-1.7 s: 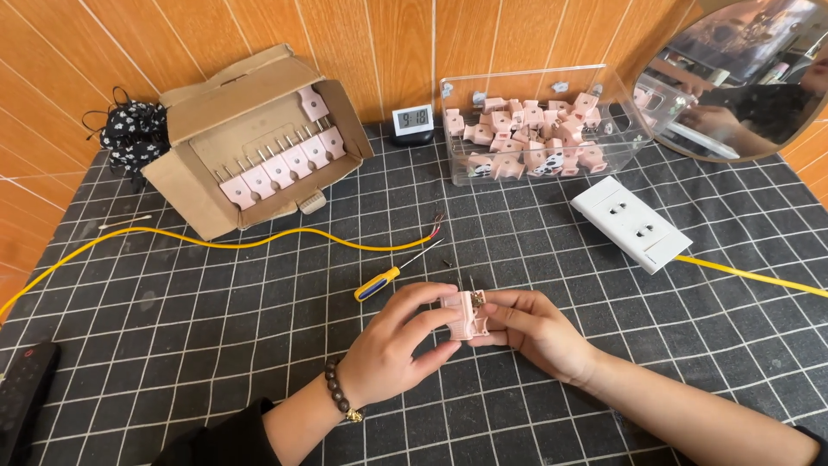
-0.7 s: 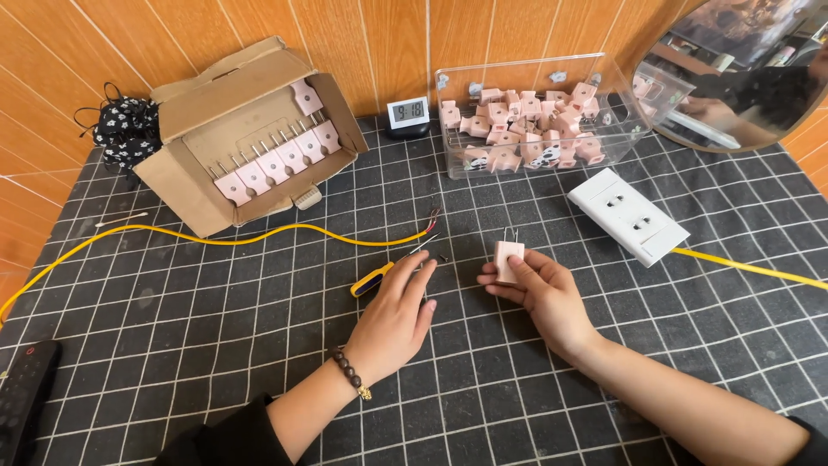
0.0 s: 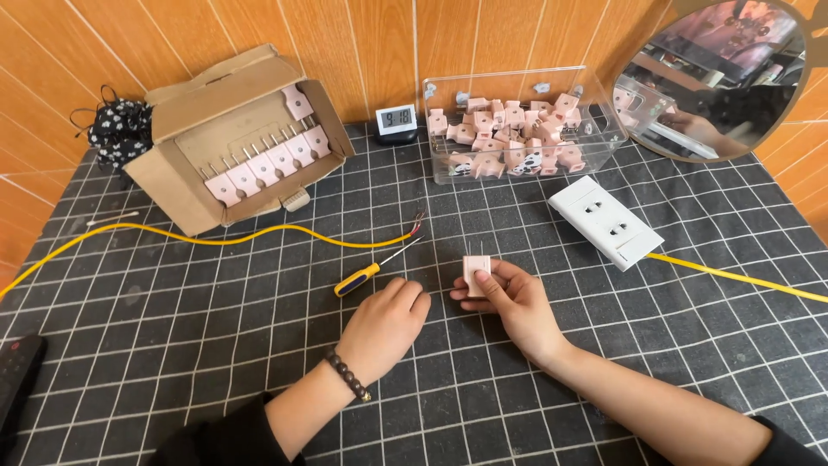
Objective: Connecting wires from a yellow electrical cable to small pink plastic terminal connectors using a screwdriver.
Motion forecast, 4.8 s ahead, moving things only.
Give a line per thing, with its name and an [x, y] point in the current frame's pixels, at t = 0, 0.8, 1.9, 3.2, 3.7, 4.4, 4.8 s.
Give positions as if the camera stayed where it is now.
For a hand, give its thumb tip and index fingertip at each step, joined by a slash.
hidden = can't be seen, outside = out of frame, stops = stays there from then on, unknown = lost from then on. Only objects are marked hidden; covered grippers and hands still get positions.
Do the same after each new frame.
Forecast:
pink two-pin plug: [476, 273] [447, 303] [494, 244] [479, 258] stops
yellow and blue screwdriver: [358, 278] [358, 278] [393, 269] [407, 291] stops
left hand: [409, 310]/[421, 302] [438, 319]/[437, 308] [388, 273]/[398, 256] [419, 302]/[420, 285] [410, 298]/[407, 279] [404, 303]/[424, 298] [421, 308]/[417, 278]
right hand: [478, 272]/[464, 267] [447, 327]/[441, 307] [486, 256]/[487, 249] [474, 275]/[480, 269] stops

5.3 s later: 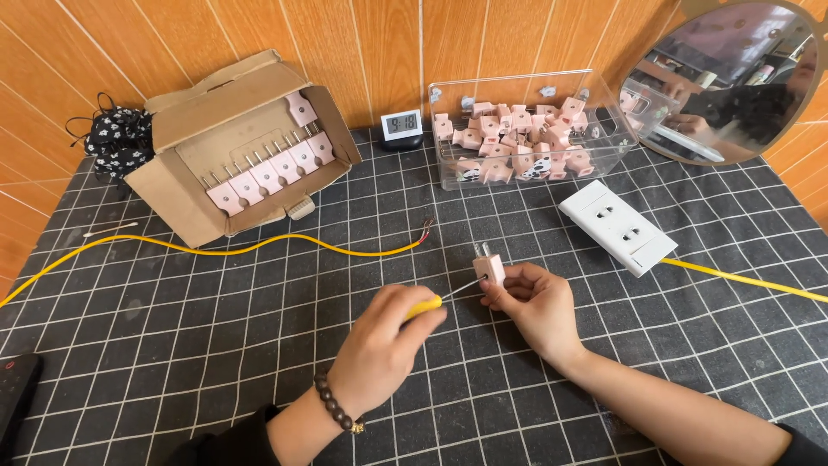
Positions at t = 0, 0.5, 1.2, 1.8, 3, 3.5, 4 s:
pink two-pin plug: [489, 269] [490, 270] [502, 258] [505, 259] [491, 279] [500, 261] [504, 261]
left hand: [437, 322]/[438, 308] [428, 316]/[418, 278] [429, 316]/[435, 293] [421, 310]/[435, 304] [414, 323]/[437, 305] [435, 320]/[422, 313] [431, 318]/[444, 304]
right hand: [484, 287]/[490, 279] [483, 287]/[489, 278] [495, 277]/[498, 261] [499, 279]/[501, 264] [487, 297]/[494, 288] [496, 281]/[498, 268] [496, 280]/[500, 268]

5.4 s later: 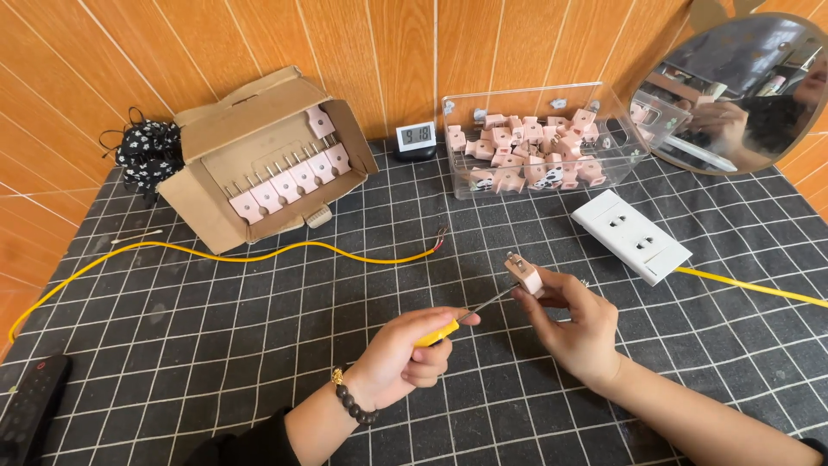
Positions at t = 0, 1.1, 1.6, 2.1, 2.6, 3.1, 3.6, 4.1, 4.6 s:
pink two-pin plug: [525, 274] [514, 284] [507, 286] [509, 280] [500, 302] [353, 181] [320, 146] [298, 122] [300, 133]
yellow and blue screwdriver: [437, 334] [454, 325] [464, 315] [456, 316] [434, 325] [413, 333] [413, 333] [413, 333] [421, 332]
left hand: [448, 312]/[480, 322] [461, 331]/[481, 338] [425, 336]/[457, 310] [455, 321]/[470, 330] [480, 344]/[473, 303] [339, 182]/[346, 177] [290, 158]/[301, 149] [298, 155]/[303, 146] [433, 377]/[433, 332]
right hand: [520, 295]/[535, 277] [511, 304]/[521, 285] [504, 306]/[513, 299] [507, 300]/[513, 279] [496, 320]/[494, 294] [485, 339]/[470, 311] [477, 344]/[468, 335] [475, 344]/[465, 337] [474, 347]/[464, 341]

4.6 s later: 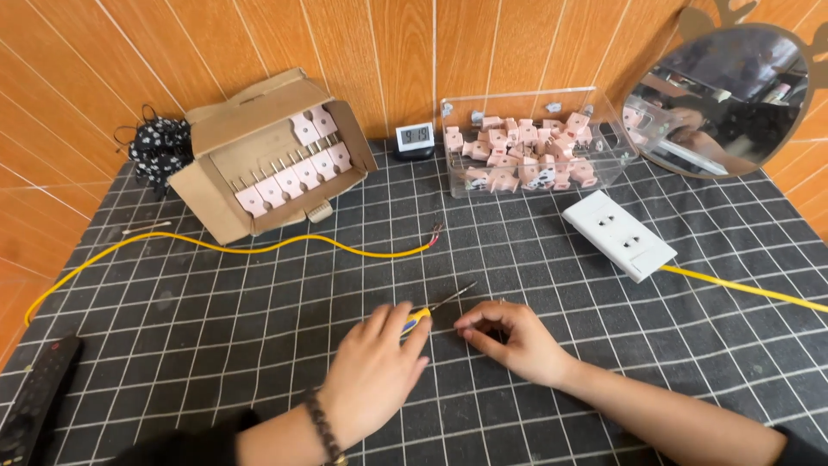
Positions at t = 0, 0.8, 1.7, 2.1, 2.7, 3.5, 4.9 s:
yellow and blue screwdriver: [414, 320] [424, 318] [418, 320] [400, 303] [397, 291] [410, 307] [417, 300]
pink two-pin plug: [477, 177] [465, 174] [488, 172] [504, 254] [489, 266] [503, 267] [490, 272]
left hand: [424, 362]/[425, 319] [437, 357]/[436, 321] [424, 345]/[435, 322] [395, 293]/[410, 294] [412, 297]/[415, 277] [421, 312]/[425, 295] [415, 308]/[424, 287]
right hand: [463, 334]/[454, 329] [446, 151]/[484, 177] [489, 168]/[491, 176] [512, 243]/[494, 249] [497, 280]/[476, 253] [503, 293]/[497, 264] [499, 275]/[476, 270]

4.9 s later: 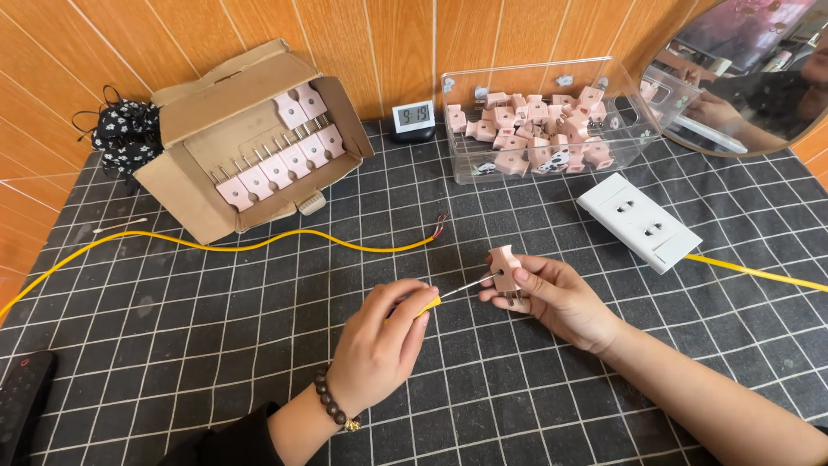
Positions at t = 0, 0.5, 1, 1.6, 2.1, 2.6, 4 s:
pink two-pin plug: [505, 269] [507, 268] [506, 269] [506, 272] [507, 272] [511, 275] [523, 270]
left hand: [424, 314]/[433, 291] [423, 315]/[437, 292] [421, 312]/[434, 291] [431, 321]/[438, 299] [424, 320]/[442, 300] [431, 323]/[440, 298] [432, 332]/[442, 290]
right hand: [515, 271]/[487, 265] [508, 279]/[490, 254] [505, 282]/[489, 256] [503, 283]/[489, 259] [510, 273]/[489, 264] [512, 266]/[494, 284] [522, 272]/[496, 274]

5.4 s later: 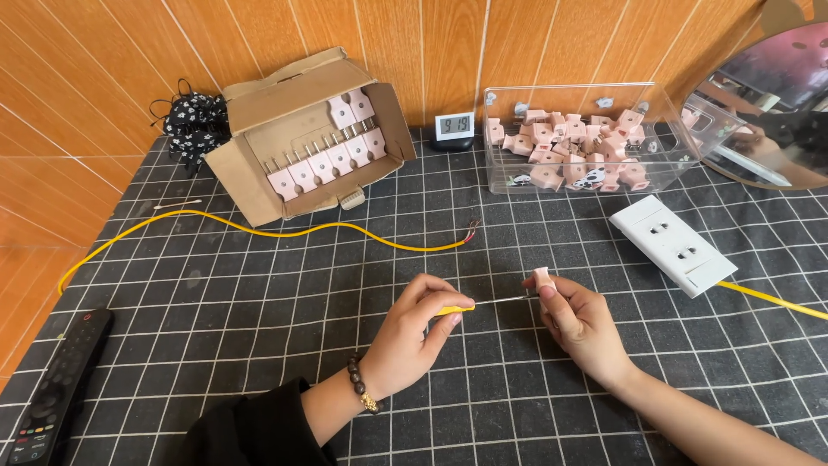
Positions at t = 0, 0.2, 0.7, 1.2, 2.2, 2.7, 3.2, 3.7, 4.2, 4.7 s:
pink two-pin plug: [545, 285] [545, 286] [544, 287] [547, 286] [561, 288] [551, 289] [547, 289] stops
left hand: [456, 315]/[471, 303] [456, 316]/[471, 306] [457, 315]/[475, 302] [455, 310]/[471, 301] [452, 310]/[475, 315] [444, 301]/[465, 309] [443, 299]/[464, 310] [449, 300]/[461, 303] [458, 315]/[465, 289] [449, 300]/[460, 303]
right hand: [544, 283]/[521, 292] [547, 286]/[522, 293] [547, 287]/[522, 294] [548, 289]/[527, 288] [562, 298]/[536, 282] [549, 301]/[530, 285] [547, 297]/[526, 282] stops

